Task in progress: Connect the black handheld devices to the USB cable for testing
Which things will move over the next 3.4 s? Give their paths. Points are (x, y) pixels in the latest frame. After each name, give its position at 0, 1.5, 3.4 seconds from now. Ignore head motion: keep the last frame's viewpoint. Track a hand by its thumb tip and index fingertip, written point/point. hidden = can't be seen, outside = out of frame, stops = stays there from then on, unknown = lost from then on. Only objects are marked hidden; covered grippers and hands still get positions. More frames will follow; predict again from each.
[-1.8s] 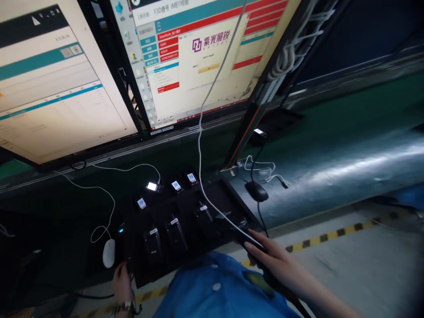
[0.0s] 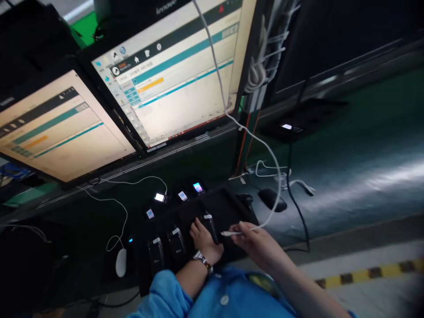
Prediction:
black handheld device: (210, 228) (194, 242) hidden
left hand: (222, 247)/(197, 220) (208, 259)/(213, 251) unknown

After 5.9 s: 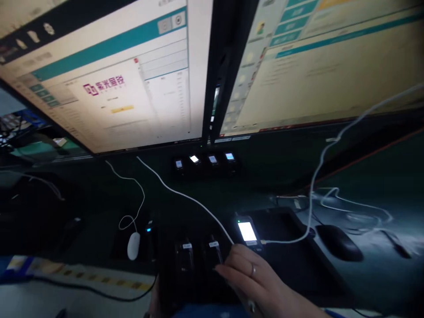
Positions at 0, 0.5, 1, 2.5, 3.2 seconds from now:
black handheld device: (185, 259) (185, 259) (185, 259) (185, 259) (187, 249)
white USB cable: (185, 196) (184, 207) (186, 207) (182, 210) (176, 204)
right hand: (234, 272)/(214, 267) (234, 281)/(216, 284) (248, 282)/(231, 283) (255, 261)/(237, 256) (221, 271)/(215, 255)

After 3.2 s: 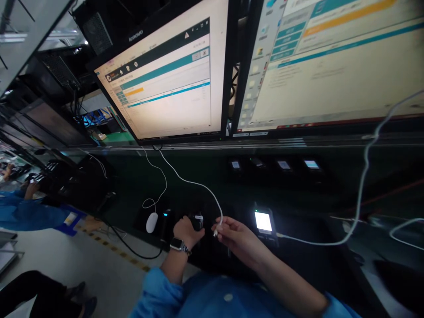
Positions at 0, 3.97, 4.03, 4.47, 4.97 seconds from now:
black handheld device: (197, 224) hidden hidden (190, 209) (190, 209)
white USB cable: (364, 177) (364, 177) (364, 177) (353, 166) outside
white USB cable: (192, 183) (188, 174) stops

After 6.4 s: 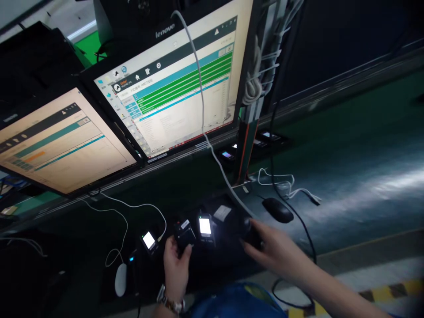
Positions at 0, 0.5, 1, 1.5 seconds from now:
black handheld device: (185, 236) (179, 266) (179, 270) (183, 273)
white USB cable: (215, 157) (215, 157) (204, 176) (211, 178)
black barcode scanner: (249, 231) (250, 212) (247, 215) (247, 215)
left hand: (188, 243)/(181, 236) (172, 253)/(182, 251) (170, 255)/(187, 252) (178, 261)/(192, 254)
right hand: (243, 235)/(238, 221) (255, 212)/(253, 210) (207, 268)/(192, 263) (209, 278)/(206, 281)

